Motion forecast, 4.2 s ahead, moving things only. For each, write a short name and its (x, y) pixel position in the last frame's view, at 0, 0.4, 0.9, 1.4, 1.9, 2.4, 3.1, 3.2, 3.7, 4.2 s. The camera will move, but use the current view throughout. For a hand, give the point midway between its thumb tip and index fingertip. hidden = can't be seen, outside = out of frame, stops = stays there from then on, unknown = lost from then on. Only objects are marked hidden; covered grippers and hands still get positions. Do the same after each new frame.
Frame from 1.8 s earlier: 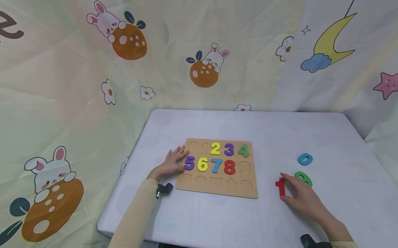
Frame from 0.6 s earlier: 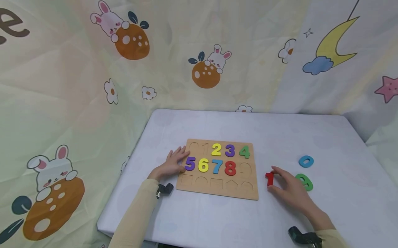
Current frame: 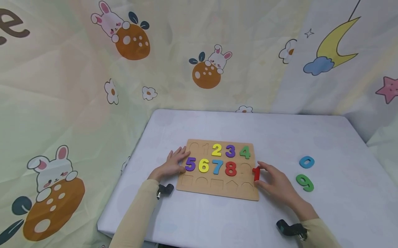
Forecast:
red number 1 piece: (256, 174) (248, 169) (242, 165) (233, 159) (232, 153) (224, 150) (215, 148) (213, 148) (209, 147) (206, 147)
right hand: (258, 173) (250, 168) (242, 164) (234, 158) (232, 152) (225, 149) (216, 146) (214, 147) (209, 147) (207, 147)

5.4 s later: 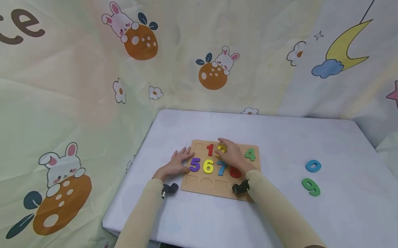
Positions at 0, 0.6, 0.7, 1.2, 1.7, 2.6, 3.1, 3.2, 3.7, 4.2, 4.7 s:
blue number 0 piece: (313, 165) (313, 165) (313, 165) (313, 165) (313, 166) (313, 167) (309, 164) (306, 163) (284, 157) (266, 151) (252, 146)
right hand: (218, 145) (244, 145) (250, 145) (276, 154) (300, 161) (316, 166) (314, 163) (311, 161) (288, 155) (270, 150) (254, 145)

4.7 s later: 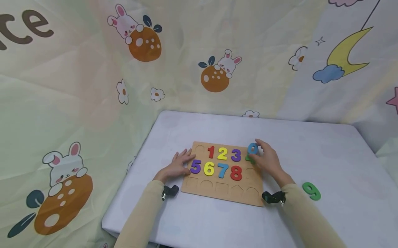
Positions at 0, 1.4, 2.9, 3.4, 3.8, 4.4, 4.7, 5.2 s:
blue number 0 piece: (253, 149) (225, 151) (207, 152) (204, 152) (202, 151) stops
right hand: (256, 147) (225, 149) (207, 151) (203, 150) (202, 149) unknown

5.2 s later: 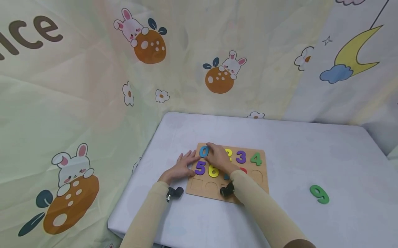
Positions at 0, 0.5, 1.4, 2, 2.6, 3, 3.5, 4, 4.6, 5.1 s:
right hand: (206, 150) (214, 149) (238, 153) (257, 155) (286, 167) (302, 174) (310, 182) (319, 190) (324, 194) (323, 195)

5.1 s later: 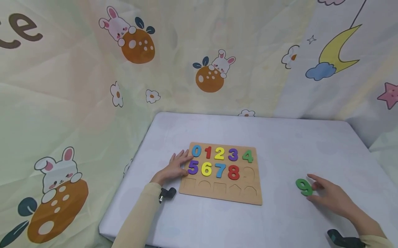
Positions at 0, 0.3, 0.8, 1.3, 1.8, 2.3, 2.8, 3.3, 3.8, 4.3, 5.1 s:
green number 9 piece: (304, 187) (301, 184) (301, 183) (297, 180) (279, 175) (265, 173) (256, 174) (251, 174) stops
right hand: (311, 188) (305, 183) (304, 181) (300, 177) (282, 173) (267, 172) (259, 173) (253, 174) (251, 173) unknown

